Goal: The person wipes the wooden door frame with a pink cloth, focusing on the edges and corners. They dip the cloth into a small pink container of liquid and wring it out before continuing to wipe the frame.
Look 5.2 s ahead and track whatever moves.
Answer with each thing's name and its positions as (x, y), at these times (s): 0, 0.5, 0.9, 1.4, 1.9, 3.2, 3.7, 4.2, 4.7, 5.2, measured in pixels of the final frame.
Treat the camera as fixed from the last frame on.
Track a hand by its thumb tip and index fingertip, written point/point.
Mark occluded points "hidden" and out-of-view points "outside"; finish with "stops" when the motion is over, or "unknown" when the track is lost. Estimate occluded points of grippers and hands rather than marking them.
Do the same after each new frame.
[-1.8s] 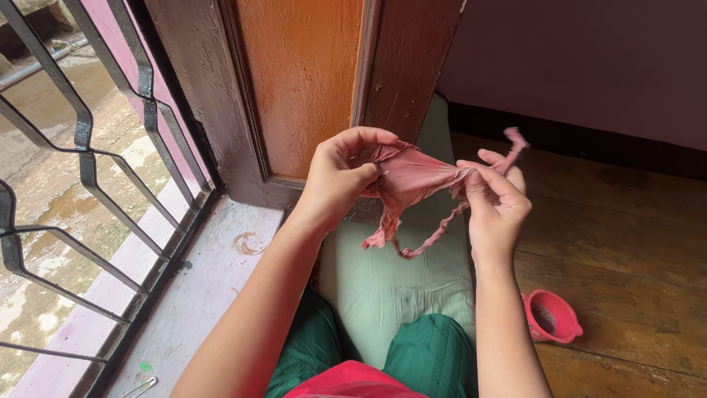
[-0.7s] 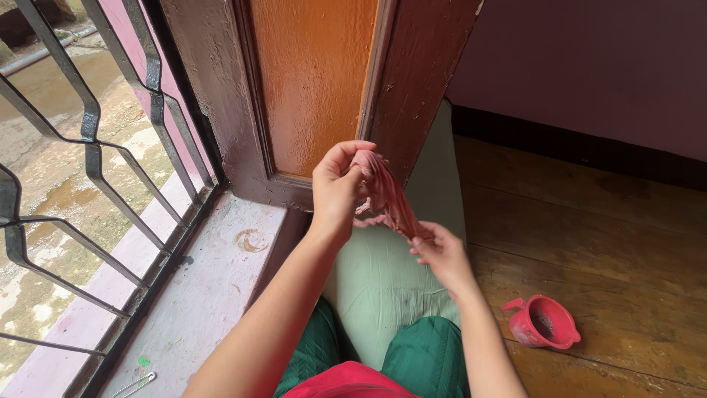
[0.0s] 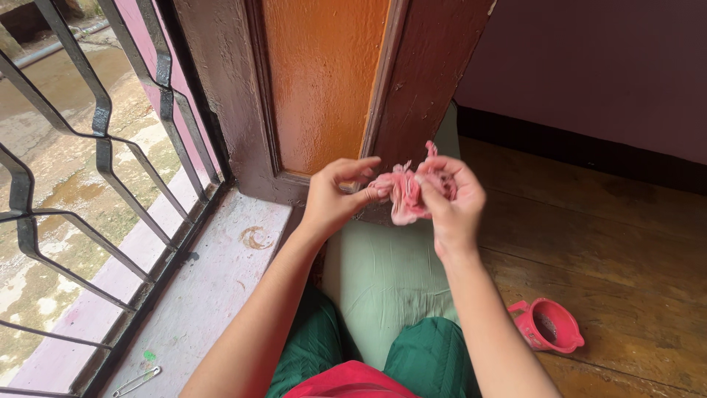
pink cloth: (411, 192) (408, 134) (396, 219) (394, 198) (388, 214) (379, 227) (353, 225) (429, 144) (396, 200) (398, 196)
left hand: (383, 196)/(376, 161) (362, 154)/(351, 108) (355, 173)/(353, 139) (357, 171)/(355, 139) (359, 164)/(357, 130) unknown
right hand: (421, 178)/(429, 164) (401, 149)/(394, 128) (381, 231)/(367, 222) (362, 194)/(362, 191) (372, 224)/(360, 217) (368, 243)/(365, 236) (347, 239)/(344, 234) (386, 160)/(387, 155) (363, 197)/(361, 202) (365, 201)/(361, 201)

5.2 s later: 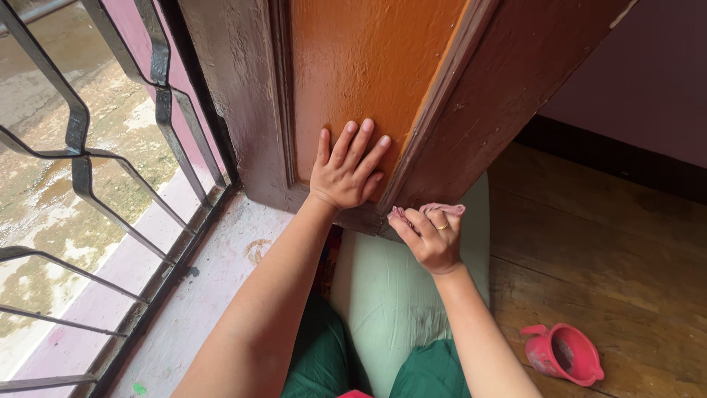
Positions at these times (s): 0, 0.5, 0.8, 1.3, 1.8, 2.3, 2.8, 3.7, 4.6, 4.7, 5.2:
pink cloth: (435, 211) (491, 146) (546, 12) (534, 15) outside hidden hidden hidden hidden hidden hidden
left hand: (381, 168)/(387, 135) (377, 171)/(383, 138) (380, 166)/(383, 126) outside unknown
right hand: (396, 212)/(392, 213) (432, 141)/(440, 142) outside/(546, 4) outside unknown

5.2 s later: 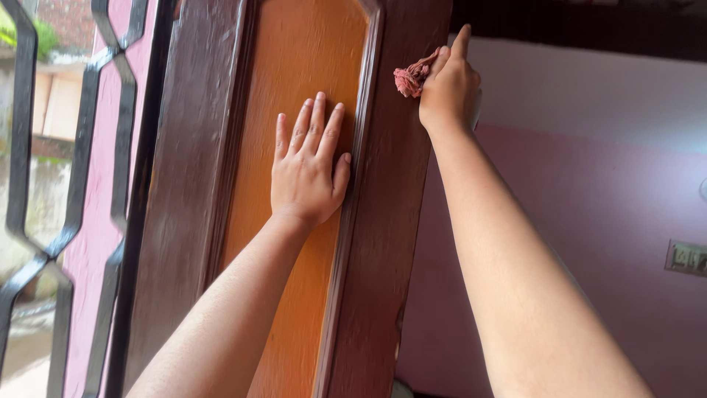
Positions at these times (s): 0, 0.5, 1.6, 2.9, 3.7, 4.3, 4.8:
pink cloth: (414, 77) (396, 208) (457, 195) (371, 7) (420, 87) (451, 126) (479, 103)
left hand: (344, 156)/(335, 104) (354, 191)/(345, 144) (482, 125)/(468, 113) outside outside (503, 12)/outside (387, 13)/(381, 6)
right hand: (445, 47)/(470, 24) (426, 175)/(440, 153) (490, 67)/(487, 77) (519, 15)/(506, 39) outside/(550, 37) (483, 53)/(499, 27) (585, 49)/(597, 29)

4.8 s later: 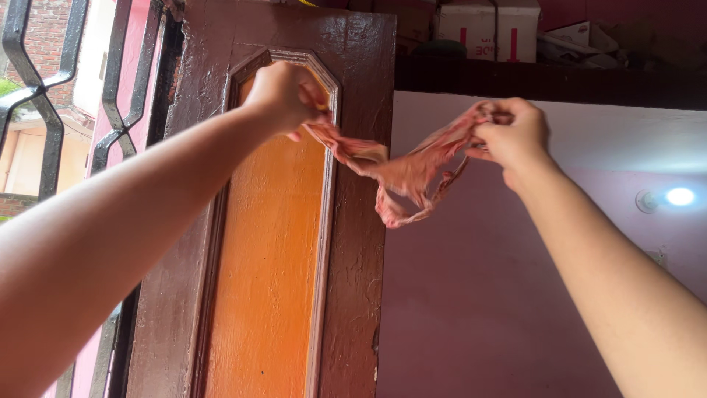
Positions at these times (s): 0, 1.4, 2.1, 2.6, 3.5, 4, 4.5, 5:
pink cloth: (407, 171) (276, 171) (261, 109) (229, 118) (196, 201) (199, 150) (199, 218) (199, 163)
left hand: (325, 113)/(321, 108) (277, 102)/(281, 95) (207, 108)/(189, 73) (204, 120)/(185, 75) (167, 144)/(143, 108) (161, 148)/(156, 115) (156, 161)/(152, 131) (169, 170)/(158, 132)
right hand: (477, 128)/(482, 113) (296, 109)/(298, 95) (258, 51)/(261, 9) (203, 50)/(219, 7) (170, 120)/(182, 81) (174, 89)/(194, 49) (169, 144)/(178, 99) (165, 97)/(189, 55)

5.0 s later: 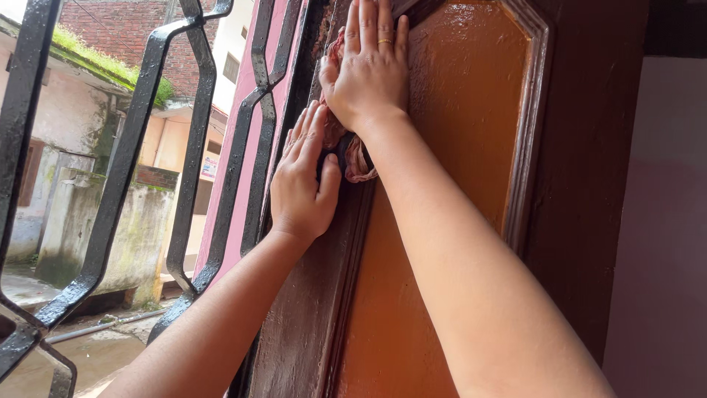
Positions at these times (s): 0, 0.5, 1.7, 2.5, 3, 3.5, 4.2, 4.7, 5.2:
pink cloth: (349, 144) (341, 230) (353, 201) (326, 351) outside outside outside outside outside
left hand: (329, 159)/(321, 106) (310, 161)/(290, 125) (326, 295)/(304, 222) (284, 382)/(280, 305) (195, 333)/(273, 287) outside/(257, 340) outside outside outside
right hand: (323, 54)/outside (308, 129)/(331, 69) (327, 128)/(341, 124) unknown

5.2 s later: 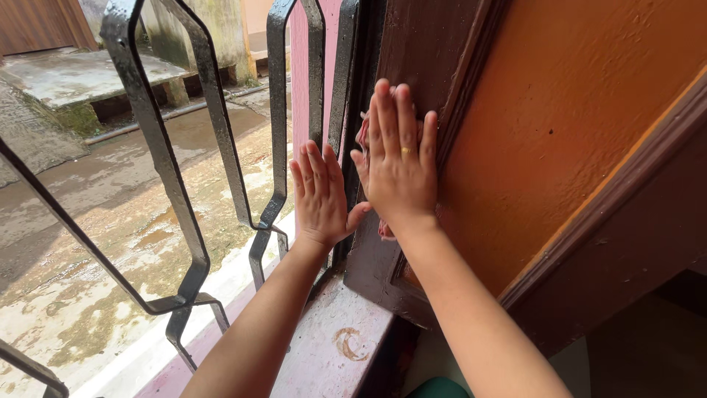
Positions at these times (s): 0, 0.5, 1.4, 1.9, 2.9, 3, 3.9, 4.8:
pink cloth: (384, 223) (393, 190) (417, 256) (405, 268) (382, 320) (386, 295) (412, 123) (350, 249)
left hand: (372, 204)/(325, 150) (373, 210)/(333, 153) (397, 236)/(386, 207) (391, 220)/(383, 209) (389, 261)/(389, 251) (379, 253)/(380, 239) (340, 250)/(349, 234) (339, 271)/(347, 238)
right hand: (353, 142)/(380, 85) (358, 101)/(393, 36) (461, 224)/(414, 210) (460, 247)/(406, 228) (399, 275)/(392, 250) (399, 255)/(398, 235) (401, 173)/(413, 138) (362, 281)/(347, 248)

